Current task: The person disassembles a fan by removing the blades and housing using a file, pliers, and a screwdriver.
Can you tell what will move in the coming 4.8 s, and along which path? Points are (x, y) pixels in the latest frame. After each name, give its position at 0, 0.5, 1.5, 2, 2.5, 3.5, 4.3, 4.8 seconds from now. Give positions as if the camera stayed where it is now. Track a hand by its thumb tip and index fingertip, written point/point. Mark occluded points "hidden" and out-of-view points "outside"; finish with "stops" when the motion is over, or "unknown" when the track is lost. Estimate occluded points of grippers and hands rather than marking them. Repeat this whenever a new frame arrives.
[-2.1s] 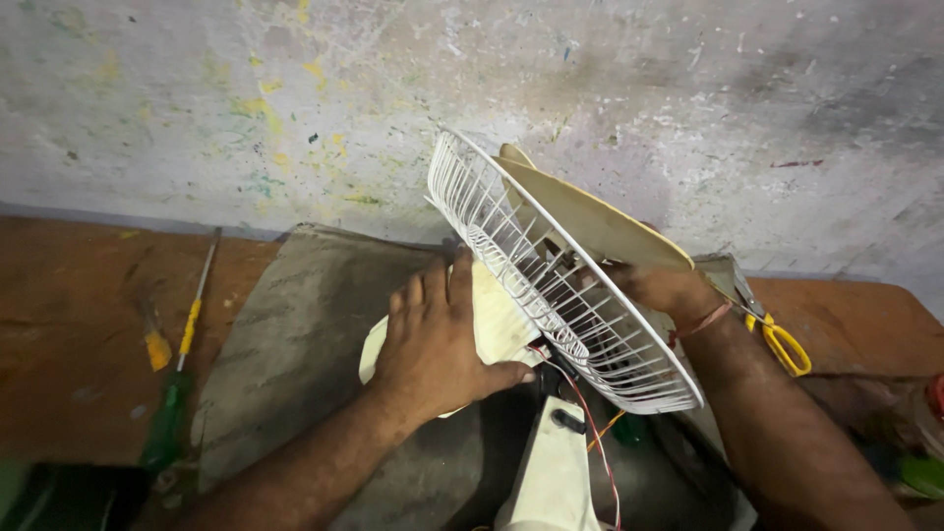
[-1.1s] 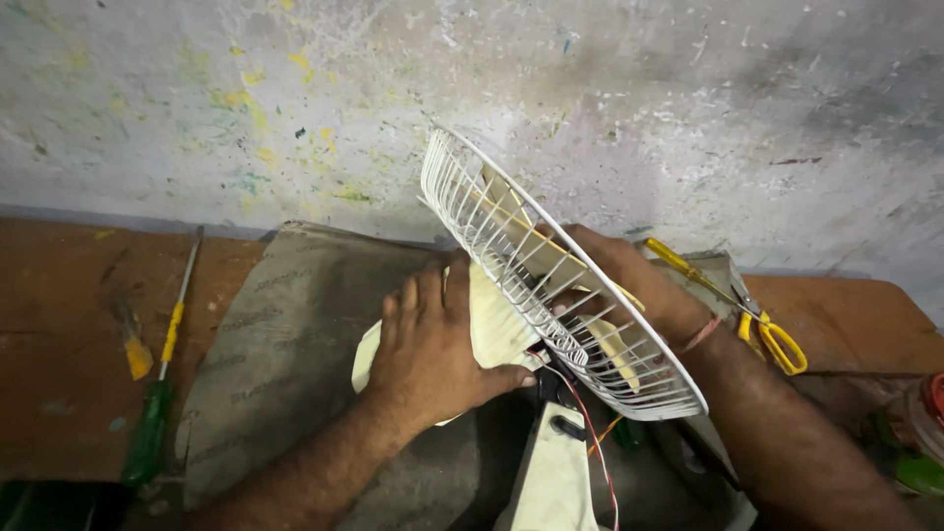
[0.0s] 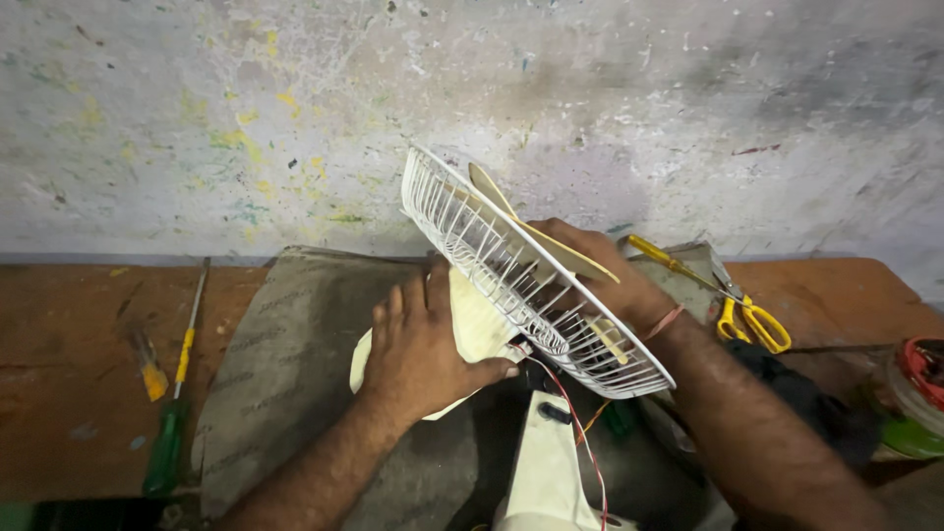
cream plastic fan blades: (543, 261) (548, 264) (566, 300) stops
long green-handled screwdriver with yellow sleeve: (180, 381) (180, 381) (174, 366) (138, 269) (468, 210) (644, 136) (573, 221) (578, 310)
left hand: (509, 372)/(438, 253) (508, 371)/(441, 254) (197, 365)/(167, 362) (157, 279)/(145, 265) (411, 143)/(418, 139) (567, 277)/(575, 260) (542, 284)/(554, 243) (530, 297)/(548, 259)
right hand: (544, 298)/(516, 234) (532, 291)/(511, 241) (615, 314)/(604, 208) (723, 263)/(725, 199) (633, 343)/(647, 218) (649, 39)/(610, 67) (525, 292)/(540, 272) (551, 316)/(547, 289)

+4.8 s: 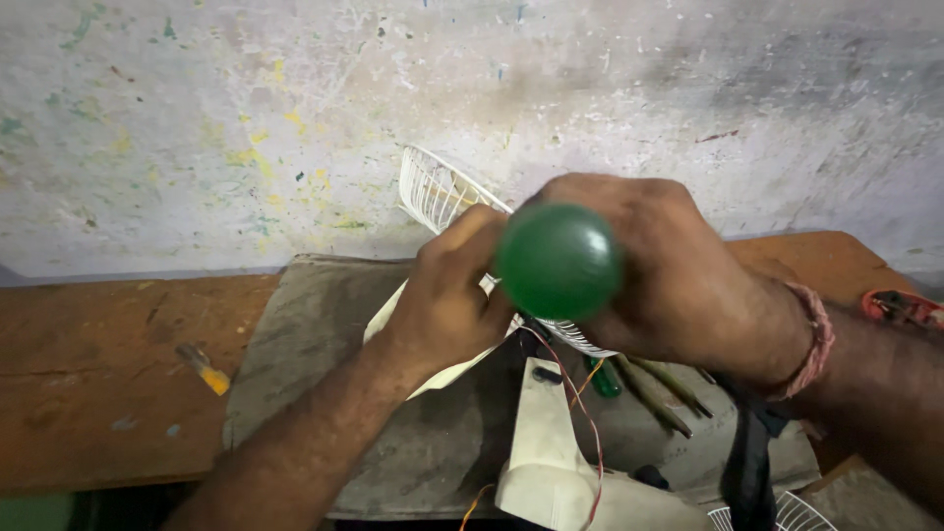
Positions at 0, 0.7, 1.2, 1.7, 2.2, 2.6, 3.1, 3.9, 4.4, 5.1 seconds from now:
long green-handled screwdriver with yellow sleeve: (543, 261) (571, 271) (563, 272) (560, 268) (562, 263) (562, 254) (561, 245) (564, 248) (569, 251) (572, 247)
left hand: (514, 274)/(525, 238) (511, 274)/(524, 254) (515, 276)/(525, 255) (520, 275)/(525, 259) (531, 273)/(527, 250) (532, 272)/(521, 250) (531, 268)/(523, 249) (540, 270)/(521, 251) (537, 266)/(532, 245) (533, 268)/(533, 254)
right hand: (529, 280)/(521, 254) (539, 291)/(548, 263) (542, 279)/(544, 269) (546, 288)/(543, 271) (531, 292)/(547, 259) (543, 287)/(539, 259) (542, 284)/(535, 253) (553, 288)/(544, 250) (548, 287)/(552, 251) (539, 283)/(564, 260)

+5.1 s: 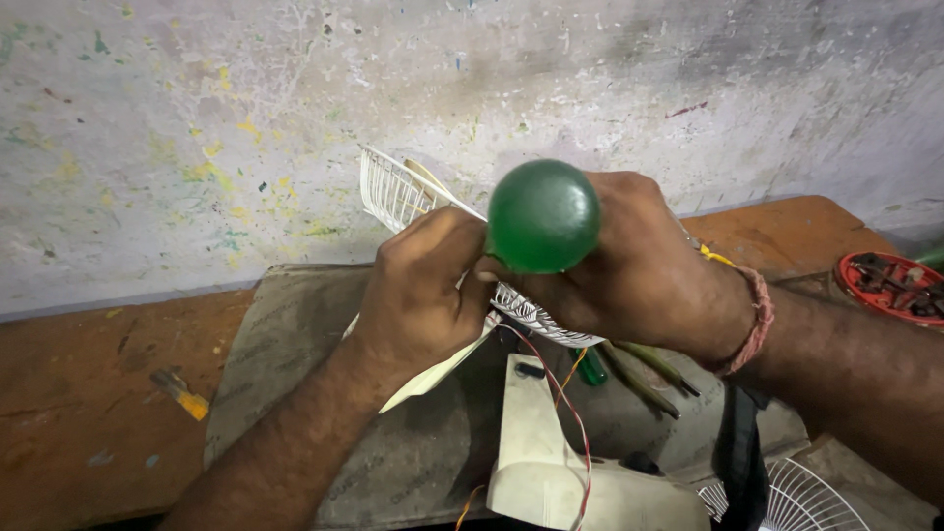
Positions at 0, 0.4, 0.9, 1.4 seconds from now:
long green-handled screwdriver with yellow sleeve: (524, 236) (523, 252) (515, 282) (99, 213)
left hand: (489, 261)/(486, 247) (493, 261)/(492, 240) (492, 262)/(495, 234) (152, 228)/(161, 216)
right hand: (491, 277)/(513, 251) (492, 285)/(515, 257) (483, 298)/(506, 257) (573, 223)/(525, 245)

